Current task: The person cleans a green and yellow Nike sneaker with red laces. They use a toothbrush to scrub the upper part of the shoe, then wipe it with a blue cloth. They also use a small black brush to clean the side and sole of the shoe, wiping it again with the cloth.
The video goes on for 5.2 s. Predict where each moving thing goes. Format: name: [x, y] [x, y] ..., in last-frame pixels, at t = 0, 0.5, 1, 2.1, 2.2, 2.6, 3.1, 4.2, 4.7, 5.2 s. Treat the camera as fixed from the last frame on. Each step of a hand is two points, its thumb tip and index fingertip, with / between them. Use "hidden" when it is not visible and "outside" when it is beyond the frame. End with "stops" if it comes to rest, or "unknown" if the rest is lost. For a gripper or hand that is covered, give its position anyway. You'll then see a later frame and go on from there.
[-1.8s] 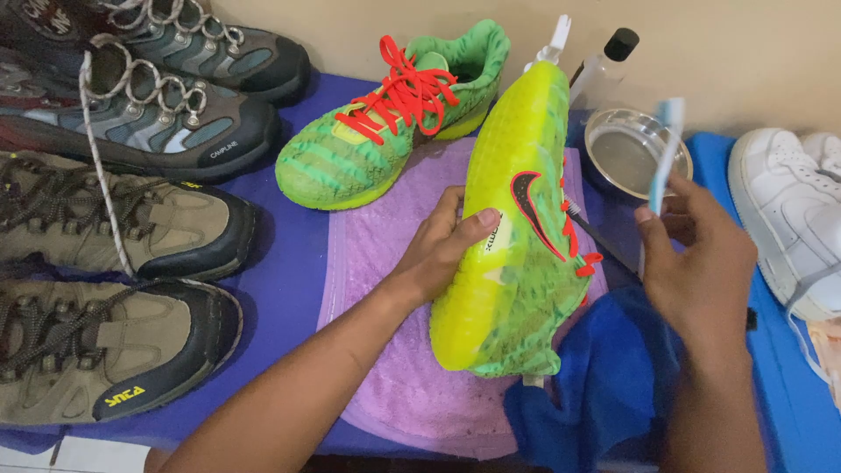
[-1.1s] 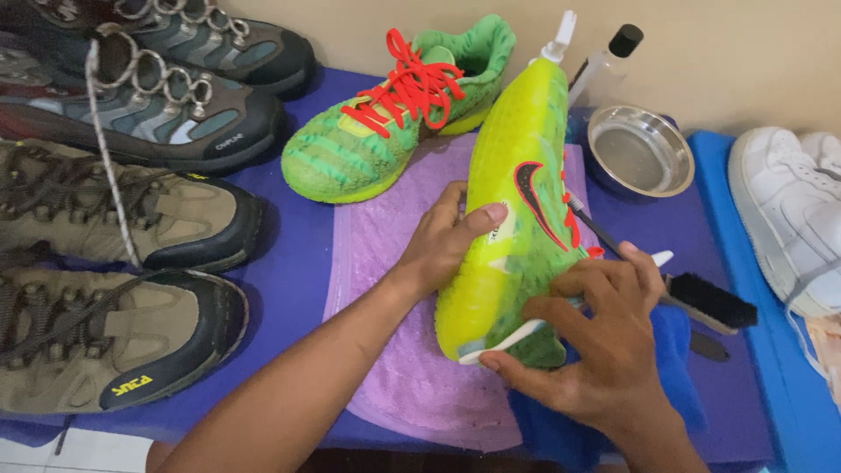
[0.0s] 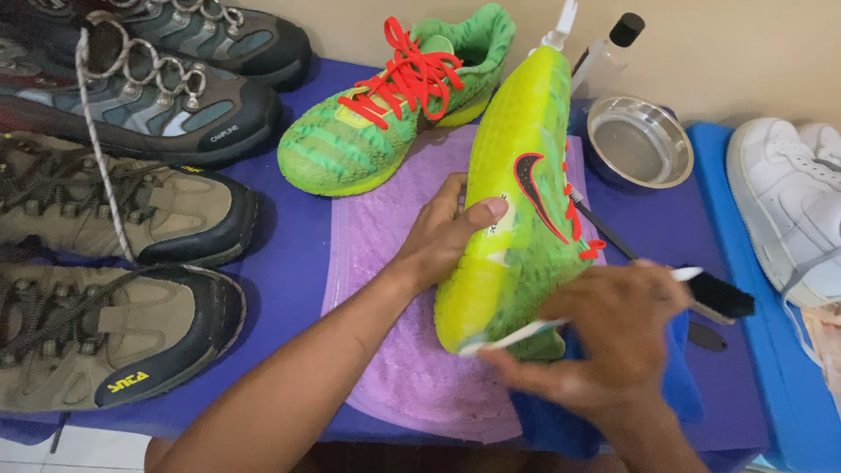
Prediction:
green and yellow Nike sneaker with red laces: [520, 208] [520, 210] [522, 208] [526, 211] [527, 211] [523, 238] stops
white and blue toothbrush: [565, 315] [559, 333] [588, 252] [617, 155] [625, 144] [605, 170] [633, 128] [634, 147] [594, 219] [597, 240]
left hand: [498, 203]/[488, 190] [498, 205]/[489, 190] [476, 182]/[490, 200] [504, 233]/[496, 185] [502, 232]/[498, 189] [484, 221]/[506, 211] [491, 227]/[500, 229] [493, 227]/[503, 228] [496, 231]/[503, 231] [496, 229]/[491, 237]
right hand: [482, 352]/[544, 317] [471, 351]/[540, 333] [508, 277]/[576, 250] [553, 157]/[629, 149] [563, 146]/[640, 132] [544, 197]/[602, 169] [568, 130]/[643, 120] [569, 146]/[640, 141] [522, 260]/[575, 225] [514, 263]/[576, 240]

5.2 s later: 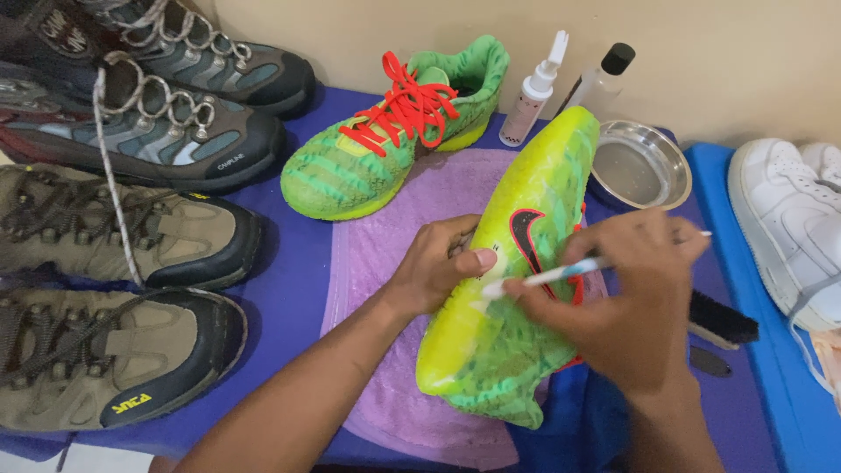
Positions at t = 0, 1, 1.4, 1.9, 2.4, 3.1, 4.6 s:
green and yellow Nike sneaker with red laces: [513, 267] [510, 271] [512, 268] [514, 269] [514, 267] [517, 261] [497, 171]
white and blue toothbrush: [587, 265] [589, 280] [561, 318] [558, 314] [556, 314] [546, 360] [538, 301]
left hand: [489, 254]/[486, 259] [489, 255]/[487, 258] [490, 252]/[487, 256] [493, 252]/[486, 258] [490, 253]/[495, 253] [486, 254]/[494, 253] [472, 234]/[474, 180]
right hand: [506, 288]/[567, 265] [505, 311]/[560, 287] [471, 361]/[530, 322] [481, 367]/[529, 319] [465, 359]/[521, 324] [456, 391]/[519, 369] [614, 391]/[609, 364]

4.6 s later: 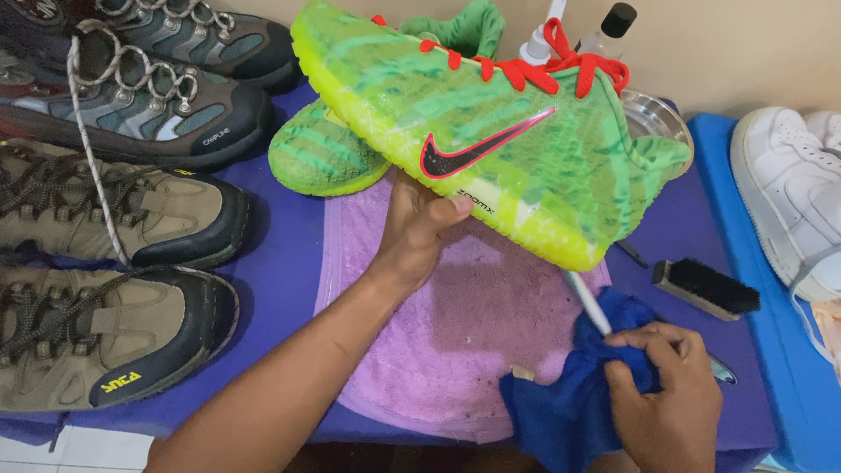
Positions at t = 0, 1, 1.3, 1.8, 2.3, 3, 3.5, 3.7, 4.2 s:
green and yellow Nike sneaker with red laces: [493, 138] [493, 143] [477, 136] [496, 149] [498, 155] [499, 156] [498, 164] [493, 157] [502, 163]
blue cloth: [578, 392] [569, 331] [549, 334] [573, 331] [524, 335] [516, 322] [509, 306] [498, 312] [503, 310]
left hand: [468, 204]/[469, 149] [481, 209]/[467, 143] [466, 200]/[440, 144] [490, 217]/[471, 155] [486, 222]/[471, 167] [508, 234]/[480, 162] [485, 221]/[486, 159] [477, 213]/[481, 161] [400, 204]/[489, 161]
right hand: [615, 364]/[610, 338] [610, 258]/[621, 241] [571, 280]/[572, 255] [629, 280]/[632, 246] [544, 302]/[537, 267] [548, 282]/[557, 251] [497, 269]/[505, 225] [497, 276]/[478, 242] [520, 277]/[530, 227]

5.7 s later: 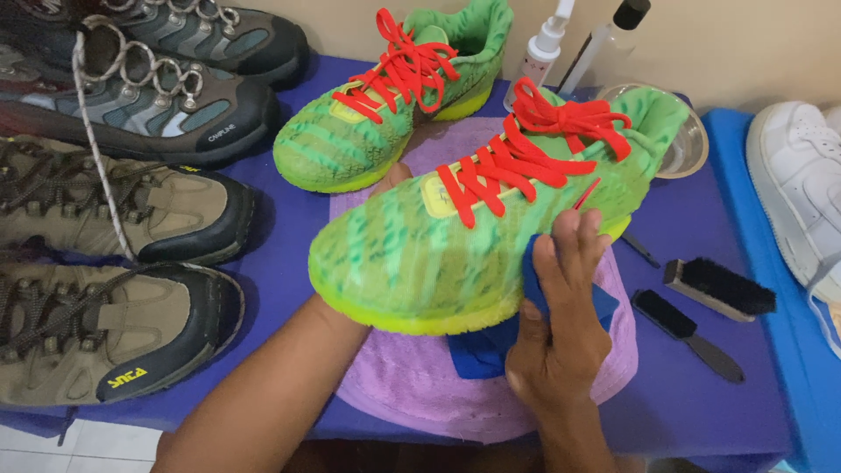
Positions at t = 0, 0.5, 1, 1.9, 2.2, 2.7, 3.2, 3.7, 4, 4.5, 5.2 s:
green and yellow Nike sneaker with red laces: [497, 213] [496, 213] [482, 187] [465, 175] [457, 170] [464, 174] [474, 176] [480, 182] [476, 178] [478, 178] [469, 187]
blue cloth: [519, 322] [529, 316] [519, 318] [505, 321] [514, 319] [520, 318] [517, 322] [511, 324] [512, 322] [511, 321] [533, 267]
left hand: [351, 206]/[407, 189] [359, 216]/[412, 198] [405, 180]/[475, 155] [399, 172]/[453, 136] [389, 163]/[448, 128] [400, 167]/[438, 132] [420, 184]/[413, 168] [423, 186]/[404, 197] [407, 190]/[394, 197] [422, 197]/[404, 187] [411, 206]/[398, 203]
right hand: [534, 306]/[540, 244] [544, 307]/[576, 242] [535, 325]/[521, 282] [517, 328]/[527, 279] [503, 340]/[493, 303] [482, 327]/[488, 304] [494, 330]/[511, 296] [521, 319]/[523, 294] [531, 319]/[519, 291] [527, 325]/[534, 287] [478, 312]/[547, 236]

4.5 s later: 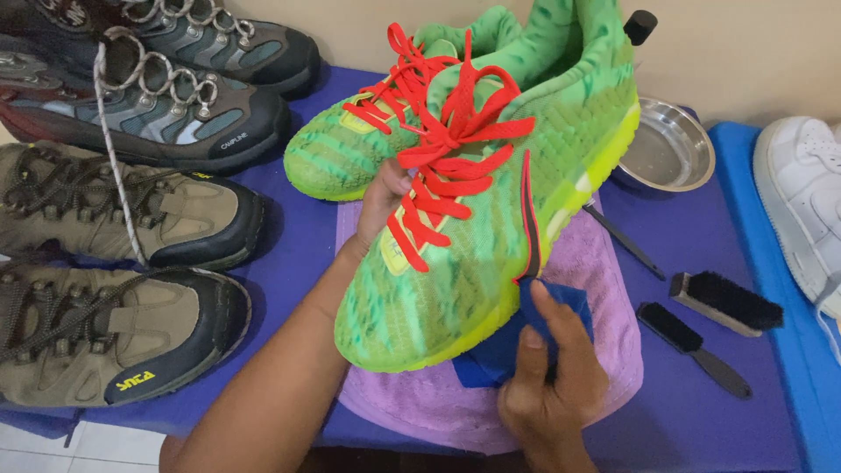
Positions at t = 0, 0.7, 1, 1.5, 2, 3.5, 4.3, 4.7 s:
green and yellow Nike sneaker with red laces: [486, 188] [476, 196] [476, 204] [474, 215] [481, 224] [476, 181] [532, 189] [526, 195]
blue cloth: [518, 331] [550, 281] [549, 305] [575, 267] [623, 251] [628, 368] stops
left hand: [430, 206]/[412, 196] [418, 214]/[406, 211] [419, 206]/[408, 205] [419, 210]/[411, 213] [423, 199]/[412, 211] [412, 177]/[443, 155] [483, 200]/[472, 127] [475, 182]/[500, 184]
right hand: [534, 336]/[541, 297] [486, 321]/[556, 247] [568, 313]/[608, 285] [557, 283]/[563, 263] [598, 244]/[635, 227] [653, 301]/[679, 264] [504, 351]/[559, 246] [601, 368]/[543, 287]

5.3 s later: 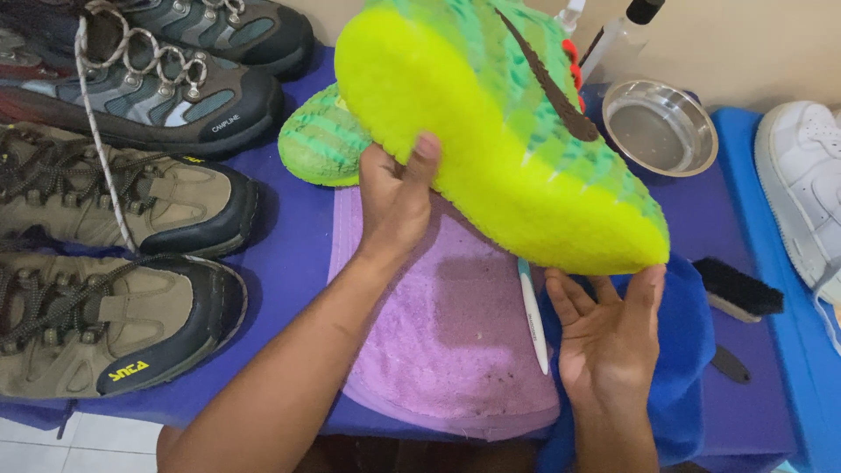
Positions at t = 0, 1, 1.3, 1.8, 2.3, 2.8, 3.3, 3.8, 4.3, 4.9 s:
green and yellow Nike sneaker with red laces: [502, 138] [487, 144] [476, 137] [458, 165] [438, 199] [453, 228] [458, 240] [456, 244] [471, 242] [471, 242]
blue cloth: [664, 355] [664, 355] [664, 355] [664, 355] [664, 355] [664, 355] [664, 355] [664, 355] [684, 354] [634, 263]
left hand: [430, 139]/[441, 116] [391, 111]/[402, 137] [402, 123]/[392, 81] [384, 128]/[419, 92] [391, 117]/[423, 93] [405, 127]/[439, 108] [425, 119]/[460, 108] [432, 138]/[438, 153] [568, 230]/[562, 230] [516, 144]/[517, 162]
right hand: [657, 273]/[636, 245] [607, 262]/[600, 261] [551, 286]/[596, 267] [494, 323]/[549, 304] [582, 293]/[613, 262] [671, 335]/[680, 320] [527, 331]/[553, 265] [621, 313]/[657, 274] [721, 301]/[738, 298] [642, 208]/[698, 122]

